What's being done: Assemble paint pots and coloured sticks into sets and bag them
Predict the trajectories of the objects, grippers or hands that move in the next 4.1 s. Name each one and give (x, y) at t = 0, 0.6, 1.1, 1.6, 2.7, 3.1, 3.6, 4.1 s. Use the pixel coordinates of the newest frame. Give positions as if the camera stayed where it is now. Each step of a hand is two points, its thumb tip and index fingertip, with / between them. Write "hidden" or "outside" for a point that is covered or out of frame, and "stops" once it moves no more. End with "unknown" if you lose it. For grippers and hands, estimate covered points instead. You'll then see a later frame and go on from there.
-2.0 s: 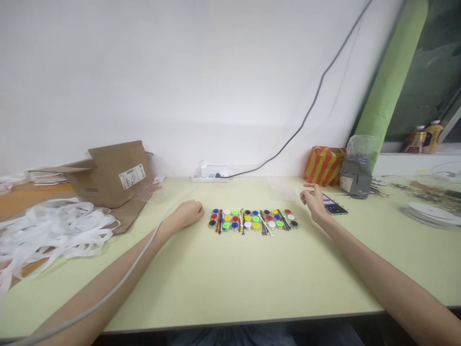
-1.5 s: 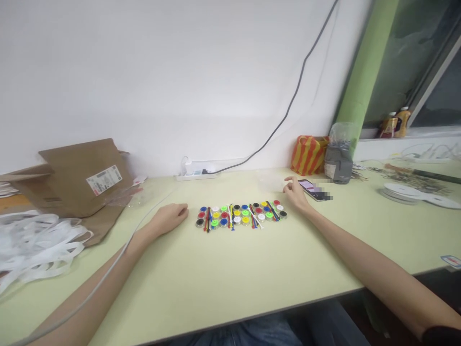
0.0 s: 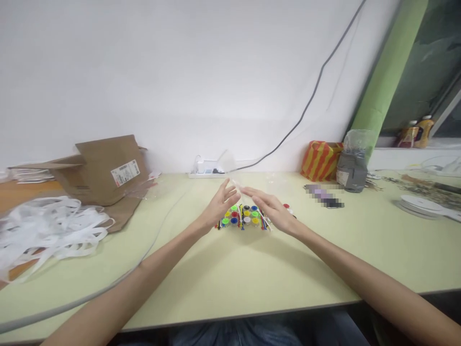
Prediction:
clear plastic bag: (230, 181) (233, 206) (235, 206) (244, 199) (239, 205) (253, 218) (256, 221) (254, 218)
left hand: (239, 194)/(233, 179) (212, 200)/(231, 188) (216, 201)/(233, 184) (219, 201)/(243, 186) (224, 201)/(222, 205) (228, 204)/(234, 203) (231, 211)/(251, 201) (220, 201)/(233, 189)
right hand: (253, 199)/(240, 192) (266, 196)/(257, 192) (253, 219)/(241, 226) (246, 209)/(239, 204) (252, 211)/(244, 211) (245, 223)/(228, 214) (244, 224)/(227, 219) (250, 220)/(229, 211)

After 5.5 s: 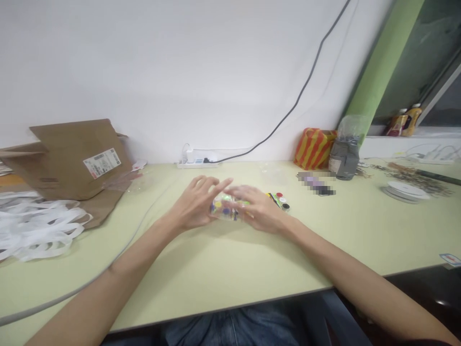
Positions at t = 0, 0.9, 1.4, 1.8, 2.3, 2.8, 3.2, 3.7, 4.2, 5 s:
clear plastic bag: (229, 204) (219, 193) (220, 192) (219, 190) (219, 190) (218, 188) (203, 177) (192, 181) (195, 181) (201, 182)
red paint pot: (279, 195) (280, 192) (278, 190) (278, 188) (277, 184) (279, 189) (279, 188) (279, 185) (263, 181) (214, 197)
left hand: (219, 205)/(233, 181) (213, 196)/(216, 177) (210, 196)/(218, 177) (209, 196)/(215, 177) (209, 195)/(216, 175) (211, 197)/(216, 176) (198, 188)/(195, 168) (189, 183)/(189, 182) (200, 184)/(204, 176) (223, 199)/(216, 198)
right hand: (240, 209)/(222, 204) (279, 191)/(280, 194) (279, 190)/(276, 193) (278, 188)/(277, 191) (278, 185)/(274, 188) (279, 191)/(279, 193) (279, 191)/(279, 193) (280, 186)/(279, 189) (262, 181)/(261, 184) (276, 197)/(273, 199)

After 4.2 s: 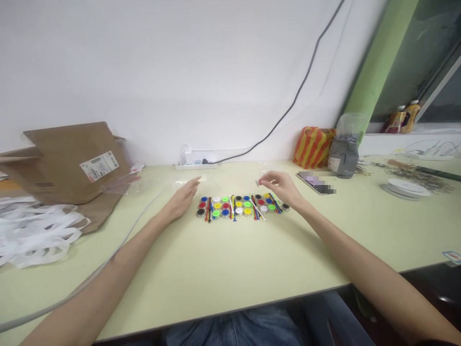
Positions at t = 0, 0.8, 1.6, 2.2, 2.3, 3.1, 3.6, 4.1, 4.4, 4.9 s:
red paint pot: (261, 182) (212, 199) (223, 189) stops
red stick: hidden hidden hidden hidden hidden (267, 192) (246, 211) (253, 186) (253, 186) (256, 182)
left hand: (199, 186)/(203, 178) (222, 201)/(215, 201) (213, 197)/(221, 195) (213, 198)/(222, 194) (213, 198)/(223, 194) (218, 199)/(226, 191) (235, 207)/(234, 211) (220, 198)/(222, 198) (218, 189)/(218, 186) (222, 189)/(225, 188)
right hand: (261, 182)/(260, 185) (275, 197)/(273, 199) (276, 203)/(274, 204) (276, 200)/(275, 201) (276, 200)/(274, 201) (268, 194)/(269, 196) (245, 210)/(246, 212) (252, 185)/(249, 189) (250, 184)/(249, 189) (253, 180)/(252, 190)

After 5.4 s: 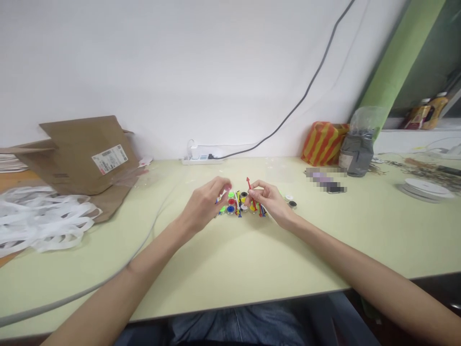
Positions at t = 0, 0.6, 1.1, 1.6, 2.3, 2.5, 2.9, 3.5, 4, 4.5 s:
red paint pot: (228, 186) (225, 197) (227, 200) (236, 197) (238, 201) (238, 201) (239, 202) (240, 200) (242, 194) (242, 195)
red stick: (251, 191) (251, 193) (251, 193) (246, 198) (242, 203) (243, 203) (244, 203) (243, 202) (245, 195) (246, 194)
left hand: (227, 194)/(230, 192) (228, 200)/(226, 200) (226, 193)/(225, 199) (240, 192)/(234, 202) (245, 196)/(238, 206) (245, 196)/(239, 205) (244, 195)/(239, 205) (243, 196)/(243, 202) (242, 189)/(244, 199) (249, 203)/(246, 197)
right hand: (248, 190)/(250, 193) (248, 192)/(251, 195) (248, 191)/(251, 195) (243, 201)/(246, 200) (242, 205)/(246, 204) (240, 203)/(246, 204) (241, 202)/(248, 204) (241, 201)/(237, 192) (245, 195)/(242, 191) (244, 197)/(245, 193)

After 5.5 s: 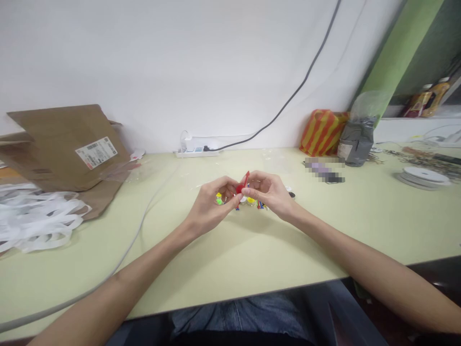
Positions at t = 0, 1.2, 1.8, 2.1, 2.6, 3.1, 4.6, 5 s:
red stick: (243, 187) (248, 202) (240, 194) (241, 194) (239, 191) (242, 187) (239, 183) (243, 187)
left hand: (245, 195)/(245, 192) (244, 199)/(247, 195) (233, 193)/(233, 195) (235, 194)/(233, 197) (241, 196)/(234, 192) (239, 191)/(239, 177) (239, 192)/(234, 184) (242, 196)/(242, 186)
right hand: (243, 192)/(243, 188) (241, 194)/(238, 186) (240, 196)/(236, 186) (238, 199)/(237, 188) (240, 193)/(241, 190) (247, 186)/(248, 180) (244, 189)/(236, 184) (243, 190)/(245, 190)

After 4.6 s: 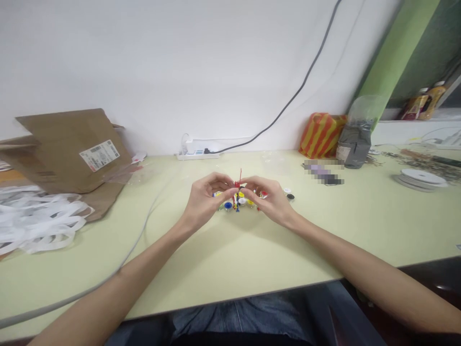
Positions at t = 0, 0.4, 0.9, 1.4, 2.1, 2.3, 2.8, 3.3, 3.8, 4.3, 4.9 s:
red paint pot: (238, 185) (241, 190) (240, 189) (243, 195) (242, 193) (241, 194) (240, 190) (253, 173) (247, 174) stops
red stick: (239, 185) (243, 188) (243, 187) (245, 194) (243, 193) (243, 194) (239, 187) (251, 173) (247, 171) stops
yellow paint pot: hidden hidden hidden hidden hidden hidden hidden (271, 187) (271, 187) (271, 185) (273, 177)
left hand: (239, 193)/(234, 186) (242, 197)/(242, 188) (244, 197)/(241, 189) (249, 206)/(247, 197) (248, 202)/(242, 196) (247, 204)/(241, 198) (246, 200)/(238, 190) (217, 186)/(221, 172) (209, 197)/(226, 187) (216, 200)/(232, 191) (225, 194)/(236, 189)
right hand: (244, 191)/(236, 186) (243, 192)/(245, 191) (241, 195)/(242, 190) (242, 204)/(248, 194) (244, 192)/(247, 195) (242, 194)/(249, 193) (241, 192)/(244, 191) (253, 174)/(254, 175) (261, 174)/(254, 171) (271, 184)/(271, 186) (272, 174)/(272, 177)

